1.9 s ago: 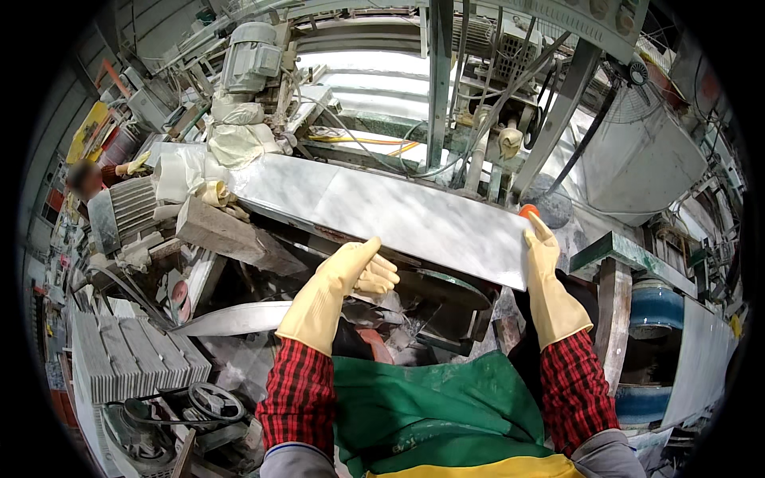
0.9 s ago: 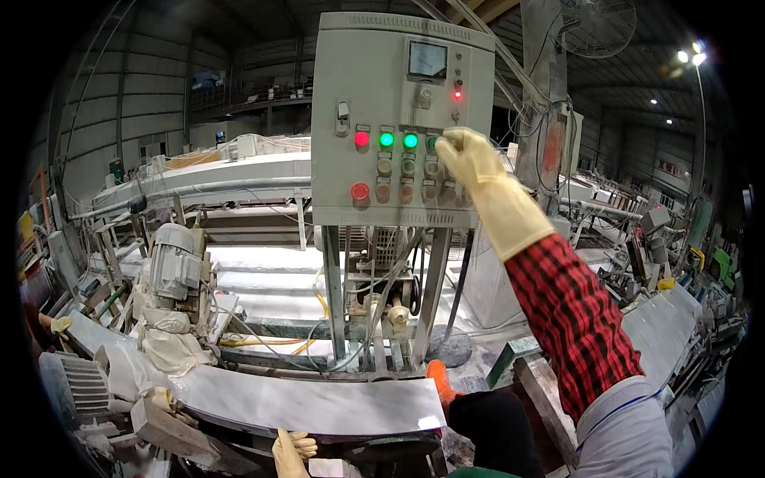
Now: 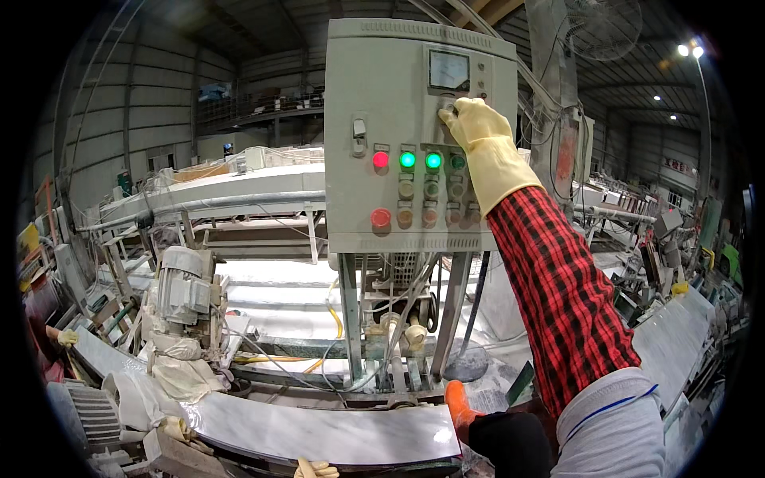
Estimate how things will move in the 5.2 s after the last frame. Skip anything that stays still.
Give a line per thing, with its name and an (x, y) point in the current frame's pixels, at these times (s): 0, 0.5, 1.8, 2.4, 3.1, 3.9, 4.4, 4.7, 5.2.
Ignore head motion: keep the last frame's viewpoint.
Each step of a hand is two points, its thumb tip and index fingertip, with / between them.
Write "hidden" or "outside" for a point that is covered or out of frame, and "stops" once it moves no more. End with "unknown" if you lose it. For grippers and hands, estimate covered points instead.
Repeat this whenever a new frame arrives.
white marble slab: (361, 435) (356, 435) (346, 435) (338, 435) (346, 432) (330, 435) (313, 430) (312, 428) (309, 425)
left hand: (296, 457)/(323, 464) (297, 457)/(324, 464) (283, 459)/(302, 462) (338, 440)/(329, 430) (339, 435)/(334, 427) (335, 439)/(327, 429) (323, 439)/(316, 431) unknown
right hand: (444, 112)/(461, 111) (444, 113)/(460, 111) (412, 434)/(420, 432) (410, 443)/(410, 442) (418, 450)/(421, 449) (434, 470)/(435, 463) outside outside outside

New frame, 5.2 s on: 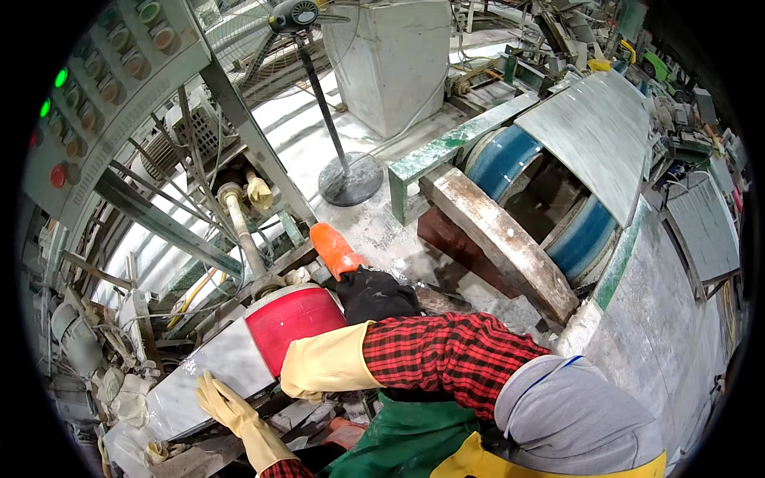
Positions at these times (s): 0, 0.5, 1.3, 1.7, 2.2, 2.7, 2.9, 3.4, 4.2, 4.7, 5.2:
white marble slab: (201, 380) (198, 388) (193, 388) (191, 388) (190, 390) (188, 392) (186, 393) (185, 393) (182, 396) stops
right hand: (323, 389)/(318, 390) (322, 394)/(314, 405) (324, 397)/(324, 389) (323, 402)/(321, 394) stops

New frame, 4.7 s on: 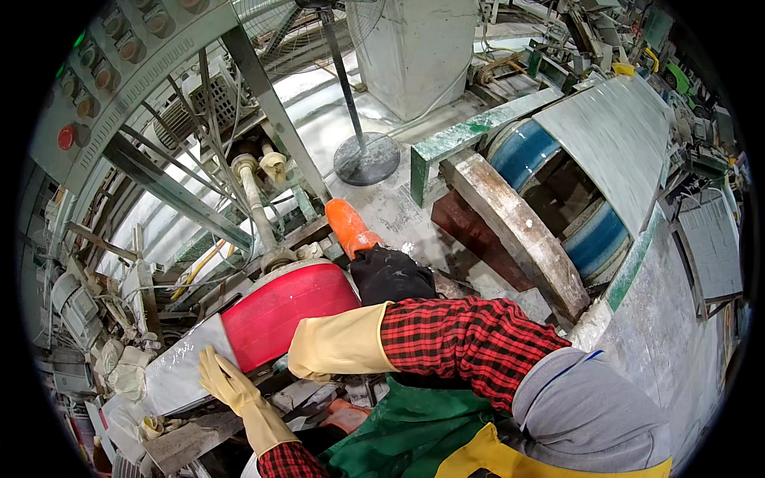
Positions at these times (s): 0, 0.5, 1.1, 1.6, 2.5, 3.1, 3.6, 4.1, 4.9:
white marble slab: (180, 368) (179, 371) (176, 375) (172, 380) (169, 379) (169, 384) stops
white marble slab: (599, 164) (599, 164) (599, 164) (599, 164) (599, 164) (599, 164) (599, 164) (599, 164) (604, 149)
right hand: (337, 371)/(331, 372) (330, 378)/(326, 374) (327, 384)/(326, 375) (337, 372)/(329, 369) (344, 363)/(339, 362) (335, 377)/(324, 370) (331, 373)/(322, 375) (402, 168)/(390, 162) (606, 163)/(610, 166)

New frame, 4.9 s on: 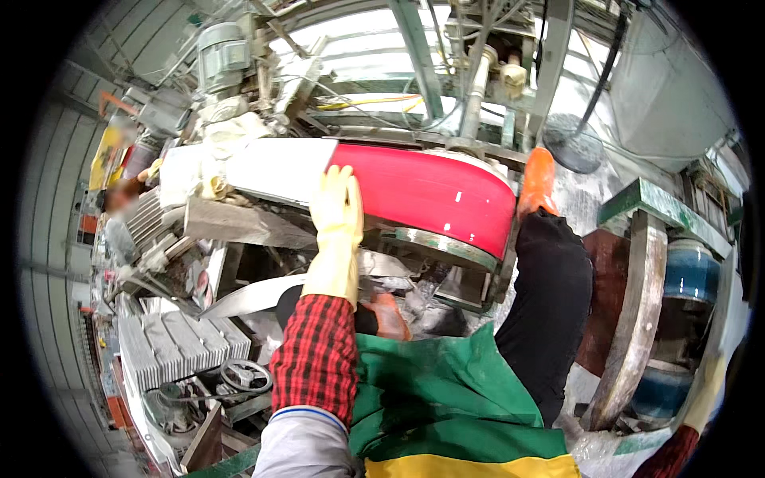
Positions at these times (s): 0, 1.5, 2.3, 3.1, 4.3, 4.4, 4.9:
white marble slab: (265, 166) (233, 188) stops
white marble slab: (721, 341) (303, 210) (288, 212) (286, 216) (305, 202) stops
left hand: (353, 180)/(348, 170) (187, 267)/(202, 248) (359, 195)/(355, 179) (355, 186)/(348, 174) (328, 186)/(320, 175) (325, 188)/(318, 176) (333, 193)/(331, 175)
right hand: (713, 352)/(712, 357) (459, 184)/(431, 168) (414, 236)/(390, 198) (460, 172)/(458, 149) (524, 158)/(521, 143) (515, 156)/(512, 141) (483, 159)/(482, 142)

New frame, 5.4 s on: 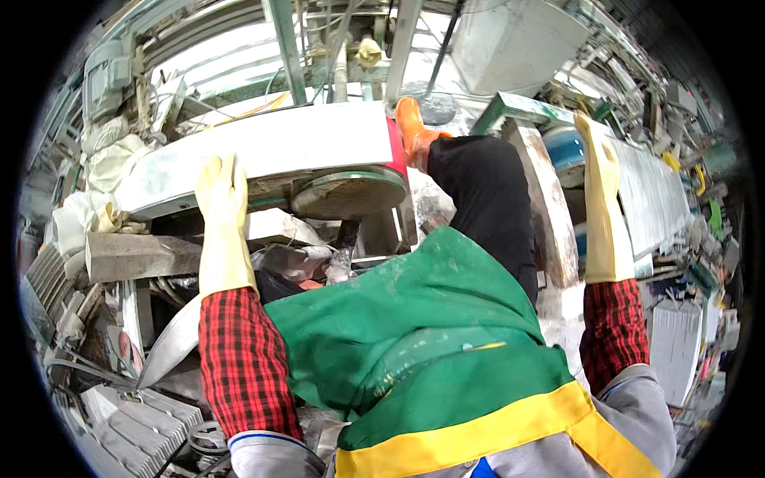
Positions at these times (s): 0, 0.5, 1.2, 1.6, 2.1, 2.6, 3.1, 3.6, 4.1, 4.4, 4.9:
white marble slab: (285, 143) (275, 140) (240, 160) (245, 173) (237, 164) (248, 160) (258, 156) (212, 175) (245, 137) (220, 142) (206, 165)
left hand: (238, 170)/(232, 152) (309, 176)/(303, 150) (251, 146)/(239, 138) (258, 140)/(243, 132) (253, 142)/(233, 133) (271, 145)/(248, 132) (279, 145)/(262, 124) (216, 163)/(206, 154) (248, 151)/(246, 128) (225, 148)/(219, 136) (226, 165)/(215, 156)
right hand: (591, 128)/(580, 116) (520, 246)/(516, 242) (460, 370)/(452, 368) (472, 377)/(463, 374) (486, 373)/(477, 370) (467, 386)/(457, 380) (451, 382)/(444, 372) (459, 379)/(452, 367) (461, 390)/(457, 390) (452, 389)/(450, 390) (466, 368)/(463, 371)

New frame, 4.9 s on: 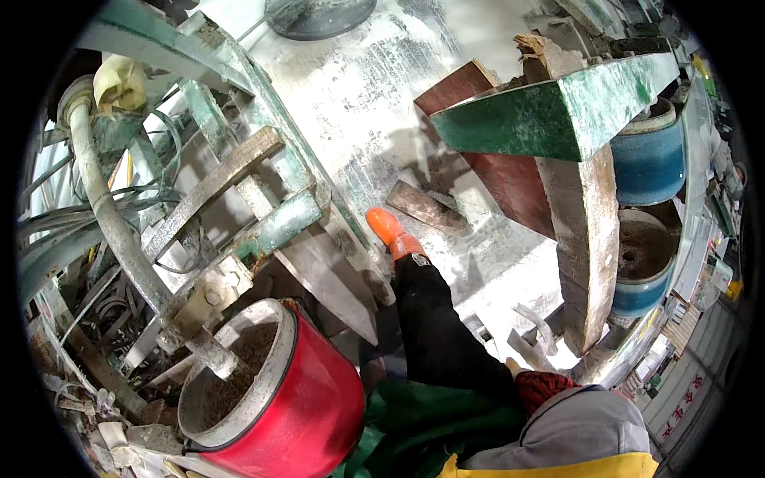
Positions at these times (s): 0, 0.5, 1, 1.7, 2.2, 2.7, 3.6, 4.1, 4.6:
white marble slab: (180, 461) (197, 472) (164, 410) (151, 419) (158, 435) (167, 451) (160, 448) stops
left hand: (186, 452)/(167, 441) (200, 475)/(183, 466) (174, 449)/(151, 438) (235, 435)/(207, 435) (225, 446)/(195, 443) (213, 452)/(188, 443) outside outside/(260, 473) (311, 433)/(306, 425)
right hand: (481, 372)/(479, 370) (501, 351)/(500, 349) (498, 278)/(503, 275) (560, 279)/(563, 270) (587, 283)/(597, 268) (575, 292)/(589, 265) (572, 279)/(589, 257) (572, 275)/(592, 260) (642, 231)/(666, 212)

